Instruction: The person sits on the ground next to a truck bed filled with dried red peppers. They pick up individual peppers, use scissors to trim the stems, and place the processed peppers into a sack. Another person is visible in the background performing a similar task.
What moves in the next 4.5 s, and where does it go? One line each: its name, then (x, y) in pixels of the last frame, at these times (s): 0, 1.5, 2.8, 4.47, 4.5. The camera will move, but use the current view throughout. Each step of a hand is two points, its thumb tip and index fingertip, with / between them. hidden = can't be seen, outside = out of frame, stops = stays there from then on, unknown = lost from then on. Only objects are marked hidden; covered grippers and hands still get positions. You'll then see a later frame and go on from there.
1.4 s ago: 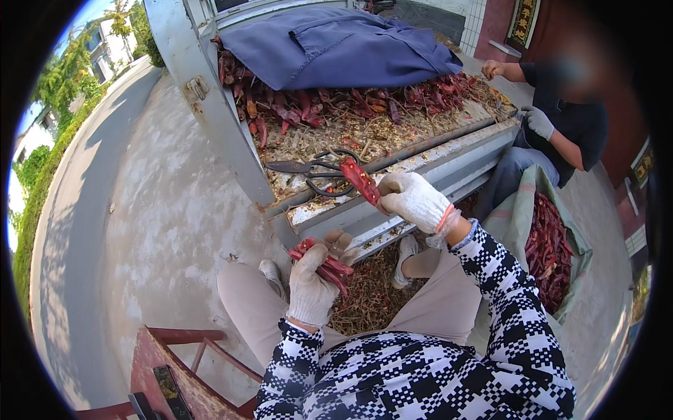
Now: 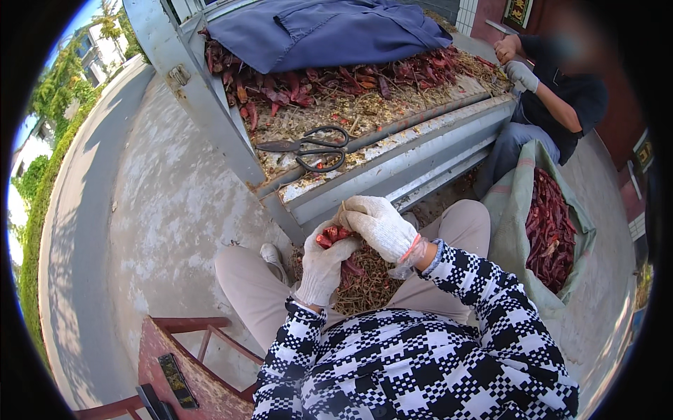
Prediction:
bunch of dried red peppers: (333, 244) (318, 246) (335, 244) stops
tapered dried red pepper: hidden (363, 129) (350, 234) (354, 232) (355, 230)
left hand: (356, 242)/(352, 221) (328, 242)/(326, 224) (360, 240)/(354, 225) (360, 243)/(347, 227) (359, 243)/(346, 227)
right hand: (346, 221)/(343, 224) (385, 108)/(387, 104) (352, 218)/(351, 225) (358, 217)/(351, 229) (357, 216)/(352, 228)

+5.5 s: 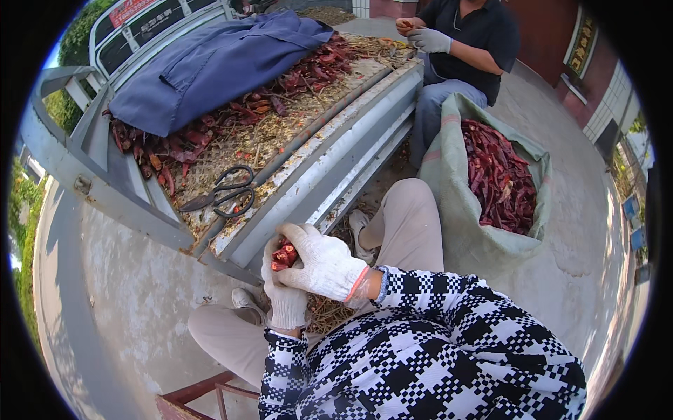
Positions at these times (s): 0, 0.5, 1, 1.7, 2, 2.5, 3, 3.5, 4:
bunch of dried red peppers: (284, 255) (507, 150) hidden hidden hidden hidden hidden hidden hidden
small dark dried pepper: hidden hidden hidden (285, 122) (286, 162) (292, 246) (282, 255) (285, 256) (289, 251)
left hand: (278, 253)/(280, 232) (513, 206)/(482, 145) (367, 202)/(381, 191) (317, 266)/(306, 250) (317, 260)/(301, 234) (295, 252)/(294, 241) (293, 256)/(293, 244) (294, 259)/(291, 249) (294, 255)/(297, 250)
right hand: (281, 275)/(284, 226) (497, 158)/(501, 129) (418, 128)/(414, 125) (289, 124)/(297, 126) (306, 243)/(314, 243) (302, 249)/(288, 232) (291, 251)/(281, 246) (287, 254)/(284, 248) (293, 245)/(290, 244)

